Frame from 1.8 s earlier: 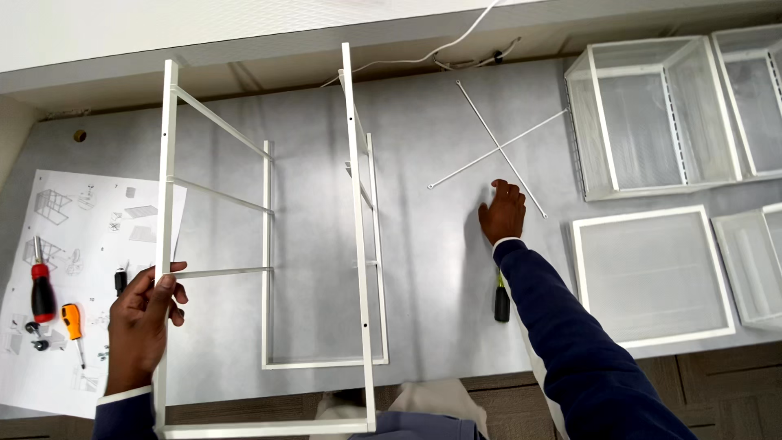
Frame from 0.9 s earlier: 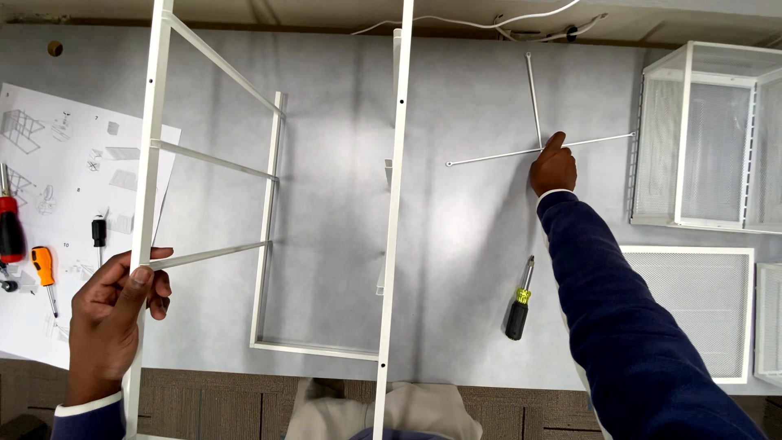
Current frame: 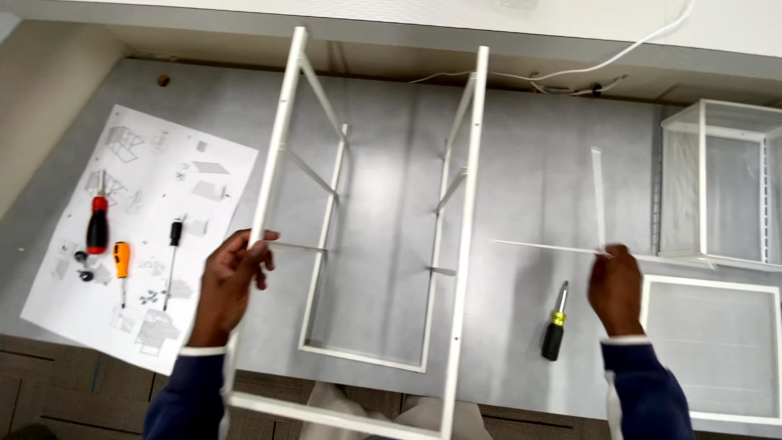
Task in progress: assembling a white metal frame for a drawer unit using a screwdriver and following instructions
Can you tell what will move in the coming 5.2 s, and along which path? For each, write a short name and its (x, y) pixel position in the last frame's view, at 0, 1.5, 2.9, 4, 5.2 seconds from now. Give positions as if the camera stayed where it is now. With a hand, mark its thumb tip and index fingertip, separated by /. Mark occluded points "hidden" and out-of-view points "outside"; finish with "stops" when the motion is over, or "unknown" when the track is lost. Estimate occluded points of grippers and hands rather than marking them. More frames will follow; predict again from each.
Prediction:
white metal X-shaped cross brace: (602, 253) (363, 247) (374, 207) (375, 202) (297, 220)
small silver screw: hidden hidden hidden (176, 280) (203, 301)
left hand: (261, 243)/(272, 234) (170, 304)/(172, 289) (177, 298)/(175, 285) (177, 286)/(180, 275) (203, 294)/(197, 288)
right hand: (601, 254)/(604, 252) (376, 247)/(385, 234) (386, 211)/(394, 197) (385, 202)/(394, 190) (263, 295)/(251, 277)

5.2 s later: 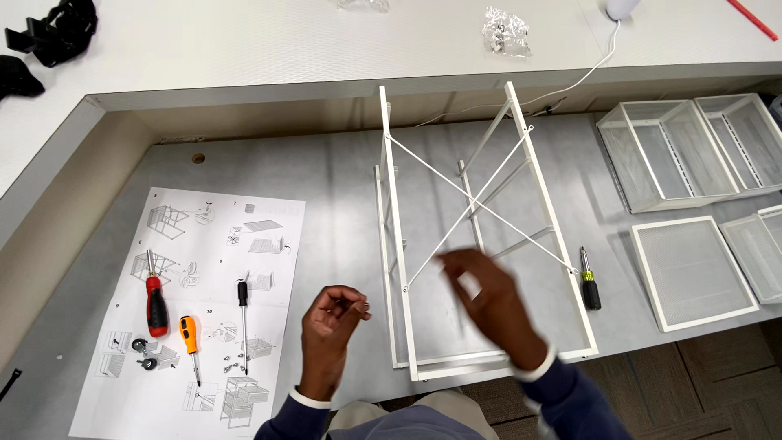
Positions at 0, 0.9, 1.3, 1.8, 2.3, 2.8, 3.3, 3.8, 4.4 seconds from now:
small silver screw: (365, 310) (415, 285) (417, 283) (408, 287) stops
left hand: (364, 304)/(356, 300) (411, 273)/(410, 272) (424, 251)/(417, 255) (424, 264)/(419, 273) stops
right hand: (448, 272)/(436, 259) (424, 291)/(421, 286) (422, 289)/(417, 285) (412, 290)/(411, 285) (411, 288)/(409, 281) (406, 287)/(407, 285) (409, 292)/(406, 288) (409, 292)/(403, 289) (410, 291)/(405, 294)

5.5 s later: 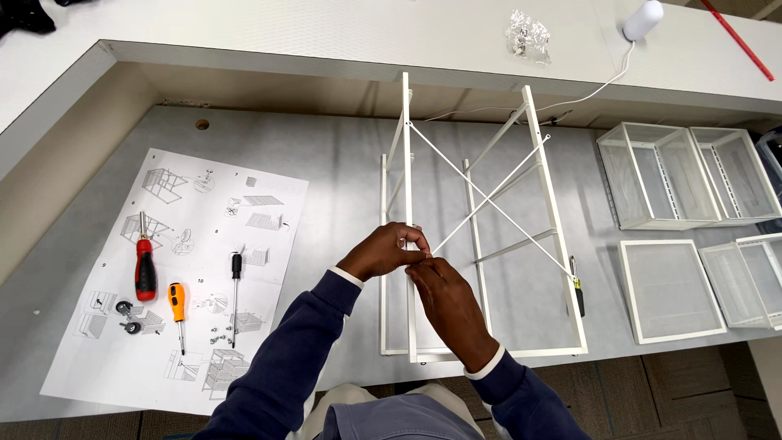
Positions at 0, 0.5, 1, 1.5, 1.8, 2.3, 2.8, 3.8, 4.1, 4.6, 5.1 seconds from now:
black and yellow-green screwdriver: (577, 287) (577, 287) (577, 287) (577, 287) (577, 287) (577, 287) (577, 287) (566, 288) (565, 292) (632, 246) (512, 263)
small silver screw: (408, 269) (409, 271) (410, 272) (408, 273) (410, 270) (413, 274) (424, 277) (415, 261) (396, 258) (388, 267) (414, 277)
left hand: (428, 260)/(429, 258) (431, 260)/(430, 258) (430, 258)/(428, 257) (429, 250)/(434, 244) (411, 249)/(413, 239) (409, 277)/(413, 269) (420, 282)/(426, 272) (410, 263)/(414, 262) (395, 264)/(390, 257) (386, 268)/(383, 264) (409, 280)/(411, 278)
right hand: (414, 276)/(408, 272) (410, 276)/(412, 274) (411, 277)/(411, 274) (410, 278)/(410, 271) (412, 277)/(411, 266) (413, 279)/(415, 268) (426, 277)/(418, 272) (555, 299)/(574, 291) (554, 307)/(571, 300) (632, 266)/(634, 257) (520, 279)/(523, 253)

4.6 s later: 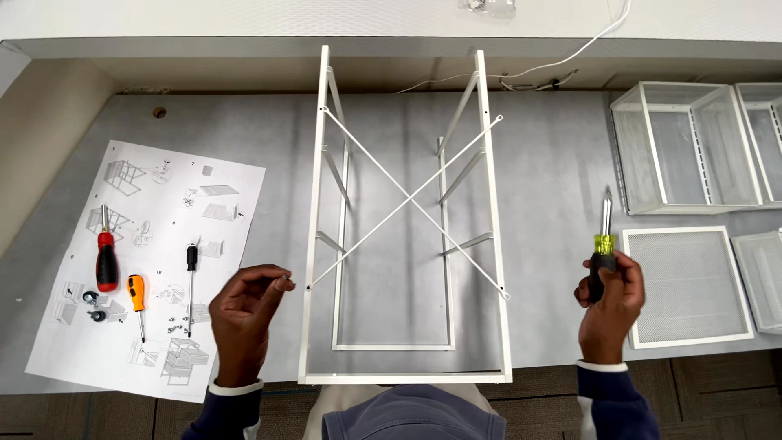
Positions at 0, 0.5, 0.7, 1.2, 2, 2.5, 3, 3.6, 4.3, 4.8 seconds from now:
black and yellow-green screwdriver: (602, 248) (402, 284) (372, 278) (347, 269) (312, 261) (283, 257) (279, 257) (278, 281) (280, 268) (261, 265)
small silver screw: (287, 277) (304, 292) (307, 295) (308, 289) (314, 286) (316, 283) (314, 283) hidden hidden hidden
left hand: (283, 280)/(283, 275) (300, 296)/(302, 293) (307, 296)/(302, 288) (311, 291)/(303, 280) (314, 286)/(305, 276) (314, 285)/(304, 273) (314, 286)/(307, 274) (311, 287)/(307, 276) (312, 273)/(302, 255) (308, 277)/(295, 245)
right hand: (605, 271)/(609, 259) (414, 301)/(425, 270) (380, 289)/(391, 258) (360, 279)/(369, 242) (309, 270)/(316, 232) (275, 276)/(275, 235) (273, 274)/(272, 234) (276, 302)/(267, 263) (266, 290)/(266, 229) (246, 278)/(282, 244)

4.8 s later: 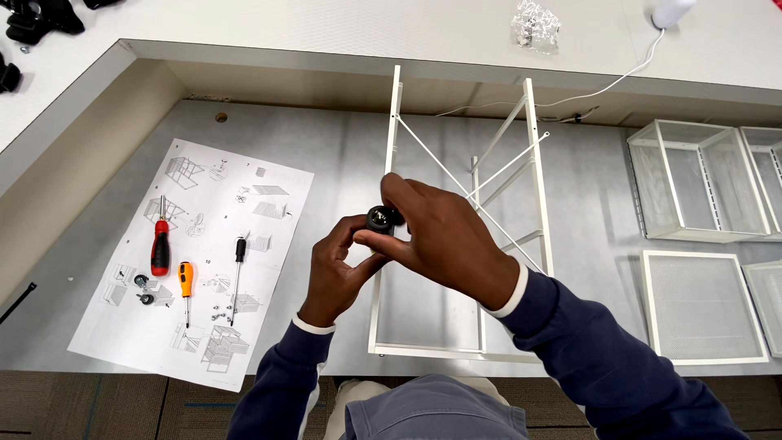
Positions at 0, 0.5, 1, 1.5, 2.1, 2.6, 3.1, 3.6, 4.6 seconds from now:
black and yellow-green screwdriver: (380, 224) (389, 228) (392, 224) (398, 228) (405, 235) (418, 255) (496, 276) (548, 317) (630, 249)
left hand: (392, 251)/(383, 223) (397, 250)/(385, 218) (401, 249)/(373, 223) (400, 253)/(385, 220) (381, 247)/(383, 215) (224, 299)/(222, 293) (231, 313)/(228, 307) (215, 320)/(216, 313) (405, 243)/(404, 235)
right hand: (358, 238)/(390, 212) (354, 240)/(387, 209) (364, 225)/(405, 210) (382, 236)/(394, 203) (396, 246)/(398, 210) (416, 243)/(453, 238) (522, 260)/(558, 275) (590, 314)/(618, 330) (664, 281)/(655, 277)

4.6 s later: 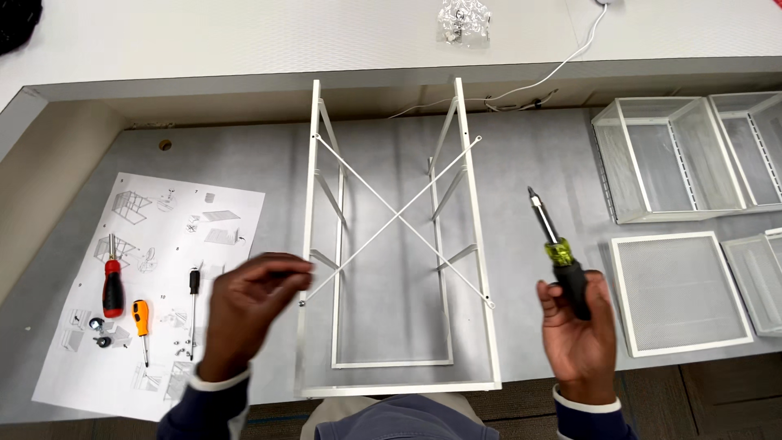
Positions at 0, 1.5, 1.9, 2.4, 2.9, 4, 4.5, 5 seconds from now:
black and yellow-green screwdriver: (560, 254) (506, 249) (517, 231) (518, 216) (531, 191) (540, 110) (524, 100) (508, 87)
small silver screw: (309, 274) (496, 246) (487, 230) (488, 211) (462, 172) (462, 141) (465, 132) (461, 132)
left hand: (307, 280)/(308, 270) (483, 251)/(497, 237) (485, 232)/(495, 222) (488, 217)/(491, 209) (461, 176)/(463, 171) (458, 144)/(462, 139) (461, 153)/(461, 151) (451, 120)/(455, 121)
right hand: (593, 288)/(586, 283) (484, 250)/(485, 247) (485, 231)/(488, 228) (486, 212)/(492, 212) (539, 186)/(521, 170) (559, 97)/(572, 91) (533, 87)/(547, 80) (505, 70)/(520, 59)

